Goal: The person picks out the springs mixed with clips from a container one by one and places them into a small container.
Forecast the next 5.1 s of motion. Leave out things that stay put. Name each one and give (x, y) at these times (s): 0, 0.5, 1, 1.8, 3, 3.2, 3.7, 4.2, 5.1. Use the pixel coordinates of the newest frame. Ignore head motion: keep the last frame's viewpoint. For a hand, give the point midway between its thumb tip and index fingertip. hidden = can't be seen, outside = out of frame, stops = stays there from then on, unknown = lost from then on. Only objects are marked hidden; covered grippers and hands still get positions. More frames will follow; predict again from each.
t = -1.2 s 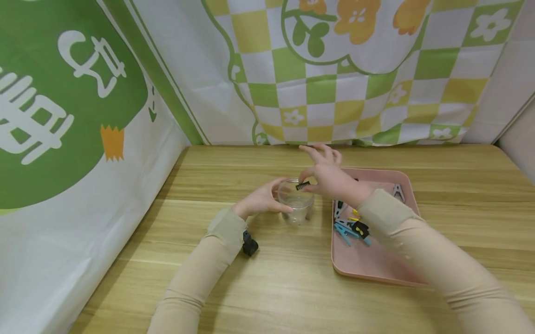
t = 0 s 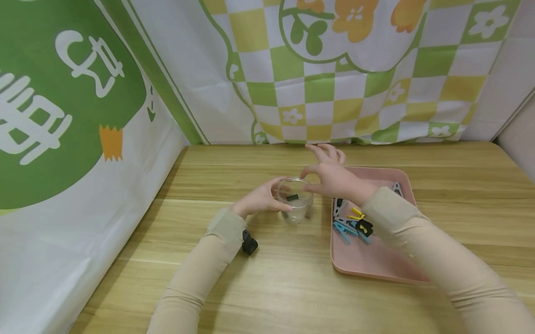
right hand: (294, 184) (302, 184) (316, 176) (337, 171) (344, 181) stops

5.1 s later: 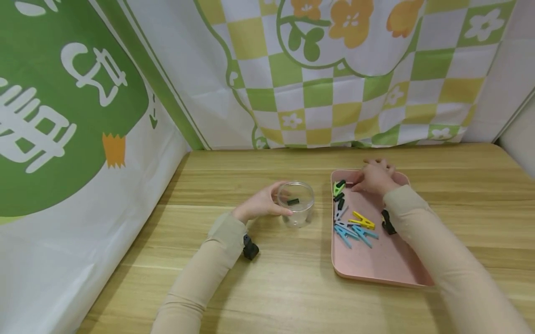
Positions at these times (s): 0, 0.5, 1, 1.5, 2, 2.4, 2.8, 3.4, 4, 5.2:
dark red spring: (351, 185) (351, 184) (350, 182) (349, 181) (351, 177) (351, 172) (349, 168) (343, 165) (326, 168) (303, 186)
right hand: (344, 186) (345, 186) (342, 185) (342, 182) (344, 179) (344, 175) (343, 170) (336, 169) (321, 172) (296, 189)

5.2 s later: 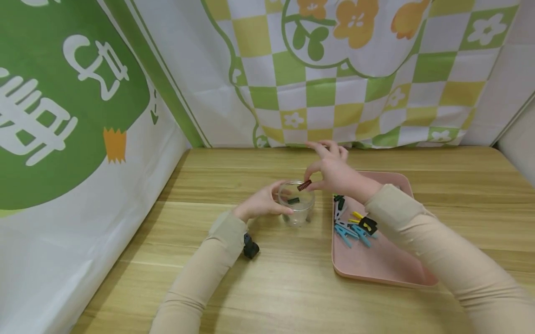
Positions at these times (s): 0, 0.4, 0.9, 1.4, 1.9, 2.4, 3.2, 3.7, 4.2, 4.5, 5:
dark red spring: (304, 186) (306, 213) stops
right hand: (298, 187) (295, 181) (299, 175) (308, 171) (320, 167) (328, 170) (340, 177) (339, 178) (338, 183) stops

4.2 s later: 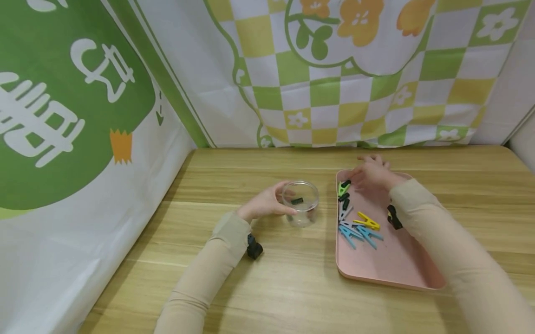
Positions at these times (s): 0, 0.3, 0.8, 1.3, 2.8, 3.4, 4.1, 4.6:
dark green spring: (345, 184) (345, 184) (346, 183) (347, 183) (348, 179) (352, 177) (352, 174) (346, 174)

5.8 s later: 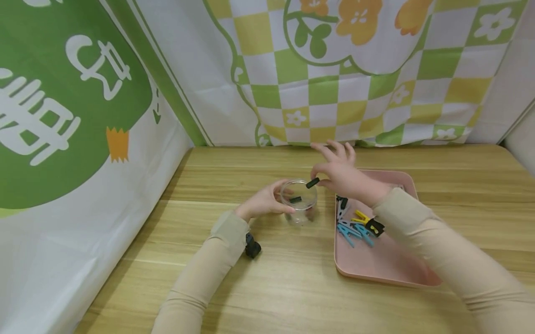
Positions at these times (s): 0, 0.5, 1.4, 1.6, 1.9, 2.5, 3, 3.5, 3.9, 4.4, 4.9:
dark green spring: (313, 183) (303, 187) (298, 218) stops
right hand: (308, 183) (300, 188) (298, 181) (302, 180) (308, 176) (321, 174) (331, 180) (336, 192) (337, 196) (338, 199) (337, 201)

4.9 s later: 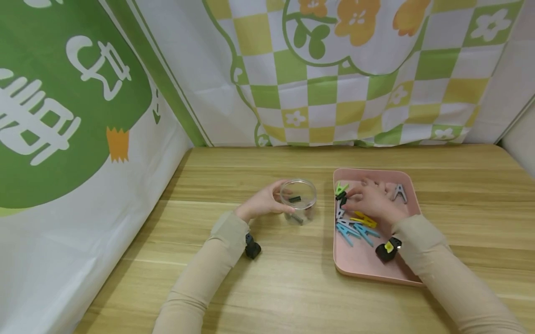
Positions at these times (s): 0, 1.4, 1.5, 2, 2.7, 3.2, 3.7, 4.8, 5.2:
dark green spring: (343, 201) (343, 200) (344, 200) (344, 199) (344, 194) (345, 187) (341, 178) (328, 170) (317, 173)
right hand: (336, 201) (335, 200) (336, 200) (336, 200) (336, 196) (338, 189) (334, 180) (322, 173) (311, 176)

